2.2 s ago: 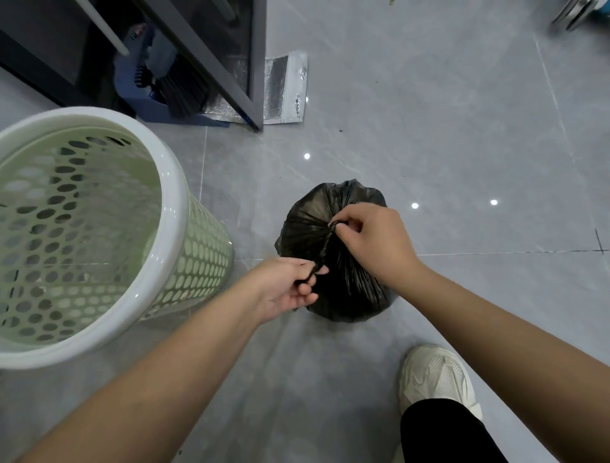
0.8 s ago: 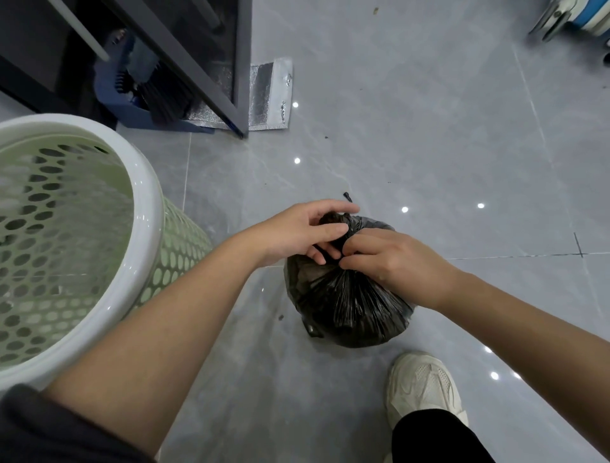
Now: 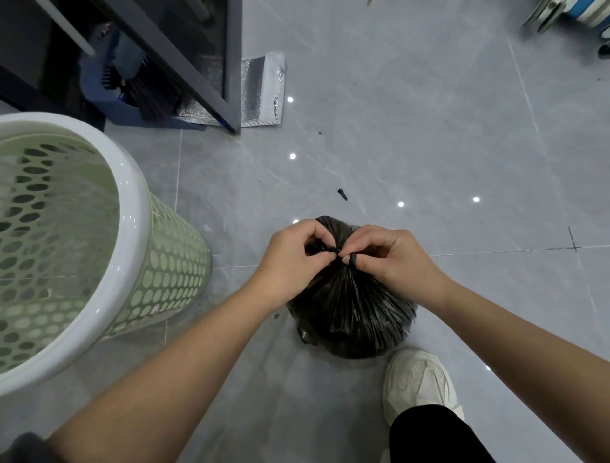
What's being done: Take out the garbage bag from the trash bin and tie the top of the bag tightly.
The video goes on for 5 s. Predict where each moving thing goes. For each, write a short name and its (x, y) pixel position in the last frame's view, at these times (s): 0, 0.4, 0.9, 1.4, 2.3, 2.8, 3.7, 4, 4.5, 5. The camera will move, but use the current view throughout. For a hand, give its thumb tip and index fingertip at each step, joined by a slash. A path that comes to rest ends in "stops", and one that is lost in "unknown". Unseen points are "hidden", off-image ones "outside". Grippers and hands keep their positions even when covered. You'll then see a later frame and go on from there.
knotted black garbage bag: (351, 289) (343, 289) (341, 289) (340, 285) (334, 279) (336, 269) (345, 273) (342, 291) (349, 258) (346, 275)
left hand: (333, 255)/(335, 244) (317, 245)/(331, 243) (319, 237)/(310, 257) (325, 247)/(320, 245) (324, 234)/(317, 246) (321, 242)/(337, 214) (333, 236)/(335, 237) (333, 247)/(323, 252) (335, 240)/(332, 253) (336, 245)/(342, 238)
right hand: (346, 260)/(341, 255) (339, 265)/(331, 262) (336, 261)/(328, 248) (336, 252)/(325, 248) (340, 254)/(331, 243) (343, 242)/(334, 242) (348, 248)/(338, 246) (347, 255)/(337, 255) (355, 250)/(345, 239) (354, 251)/(344, 241)

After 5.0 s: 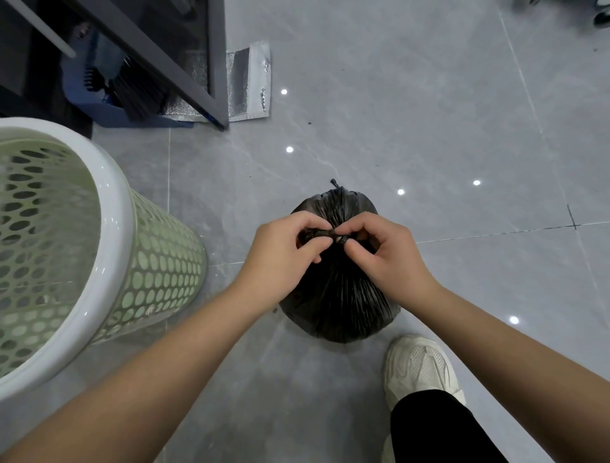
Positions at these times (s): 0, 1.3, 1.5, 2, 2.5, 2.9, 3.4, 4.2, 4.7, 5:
knotted black garbage bag: (338, 265) (318, 251) (309, 256) (311, 258) (317, 252) (310, 253) (317, 256) hidden hidden hidden
left hand: (327, 235)/(332, 228) (330, 233)/(338, 234) (326, 234)/(334, 235) (335, 236)/(336, 237) (340, 235)/(341, 237) (329, 232)/(333, 231) (330, 248)/(326, 224) unknown

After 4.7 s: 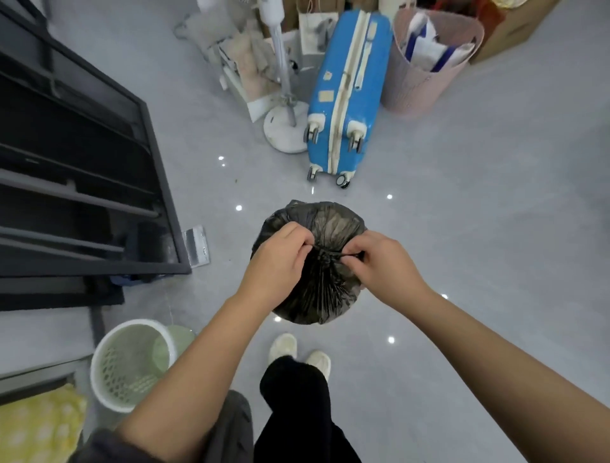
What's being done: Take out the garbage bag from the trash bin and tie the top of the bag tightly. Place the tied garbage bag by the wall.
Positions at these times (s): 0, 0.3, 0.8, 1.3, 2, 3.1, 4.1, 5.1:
knotted black garbage bag: (311, 261) (391, 198) (526, 100) outside outside outside outside outside
left hand: (306, 245)/(308, 247) (388, 169)/(390, 171) (537, 69)/(538, 71) outside outside outside outside outside
right hand: (344, 258)/(342, 258) (426, 184)/(424, 187) (572, 84)/(566, 86) outside outside outside outside outside

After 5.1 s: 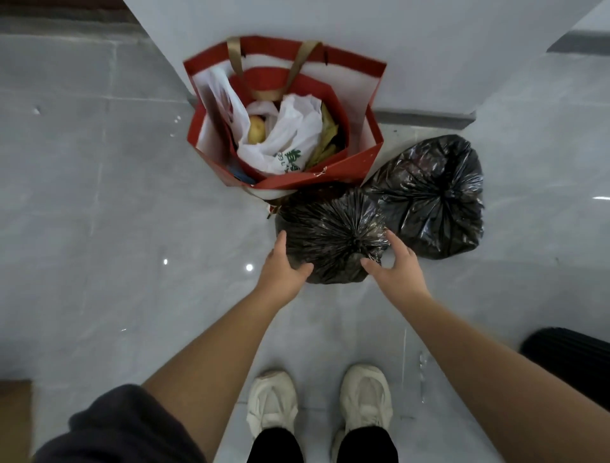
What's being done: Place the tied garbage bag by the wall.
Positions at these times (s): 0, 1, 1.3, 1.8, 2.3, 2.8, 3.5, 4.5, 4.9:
knotted black garbage bag: (331, 235) (330, 248) (330, 248) (330, 248) (330, 248) hidden hidden hidden hidden

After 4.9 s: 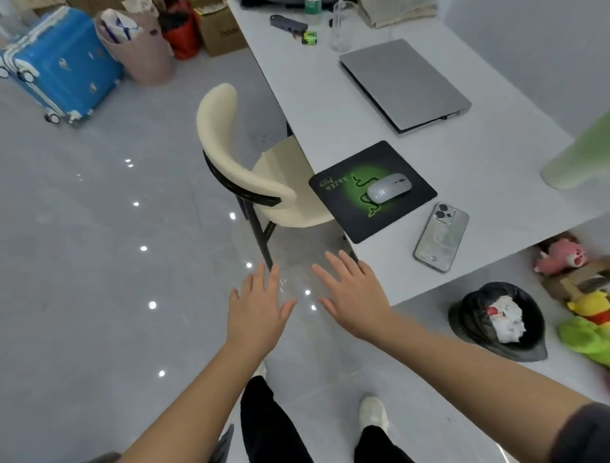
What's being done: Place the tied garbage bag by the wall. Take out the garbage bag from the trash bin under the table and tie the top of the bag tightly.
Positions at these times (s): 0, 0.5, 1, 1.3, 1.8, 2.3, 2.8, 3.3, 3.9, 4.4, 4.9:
black garbage bag with paper waste: (501, 321) (501, 321) (501, 321) (501, 321) (501, 321) (507, 319) (514, 318) (491, 315) (493, 319) (505, 319) (499, 316)
left hand: (293, 296)/(274, 262) (424, 336)/(405, 301) (529, 334)/(510, 312) (506, 315)/(491, 302) (465, 302)/(467, 308) (462, 301)/(465, 302) (494, 302)/(494, 303) (451, 296)/(453, 297) (474, 337)/(459, 330) (486, 314)/(485, 315) (478, 320)/(479, 303)
right hand: (321, 302)/(320, 268) (449, 331)/(441, 294) (544, 329)/(535, 302) (520, 319)/(516, 301) (500, 304)/(500, 290) (495, 301)/(494, 288) (495, 302)/(486, 298) (515, 297)/(516, 297) (529, 310)/(534, 317) (534, 310)/(528, 305) (513, 331)/(500, 309)

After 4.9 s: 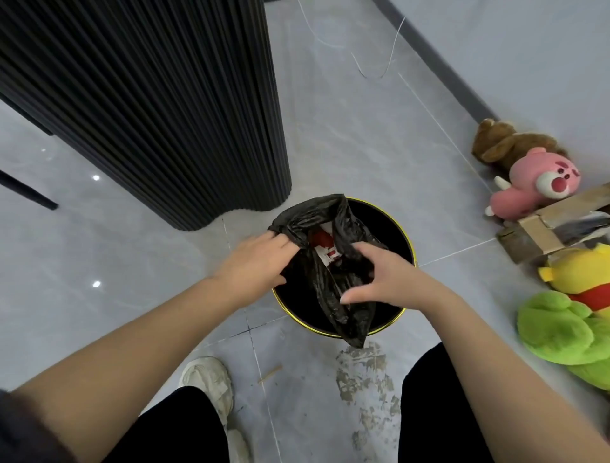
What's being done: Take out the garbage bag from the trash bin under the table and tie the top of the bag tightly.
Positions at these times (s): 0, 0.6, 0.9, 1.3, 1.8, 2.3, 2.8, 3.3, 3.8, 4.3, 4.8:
black garbage bag with paper waste: (331, 270) (337, 273) (341, 273) (336, 268) (306, 260) (313, 259) (354, 231) (437, 215) (110, 341) (91, 381) (146, 340)
left hand: (287, 278)/(298, 243) (319, 261)/(307, 244) (291, 246)/(297, 249) (333, 231)/(325, 240) (335, 228)/(339, 226) (262, 268)/(264, 267) (290, 262)/(291, 260) (331, 264)/(315, 255) (220, 241)/(223, 227) (167, 254)/(196, 266) (181, 289)/(195, 293)
right hand: (339, 302)/(336, 255) (354, 288)/(351, 285) (333, 283)/(357, 288) (335, 255)/(336, 251) (309, 244)/(305, 239) (315, 239)/(310, 243) (359, 183)/(354, 195) (396, 129)/(390, 150) (151, 35)/(174, 86) (215, 229)/(218, 244) (234, 252)/(241, 271)

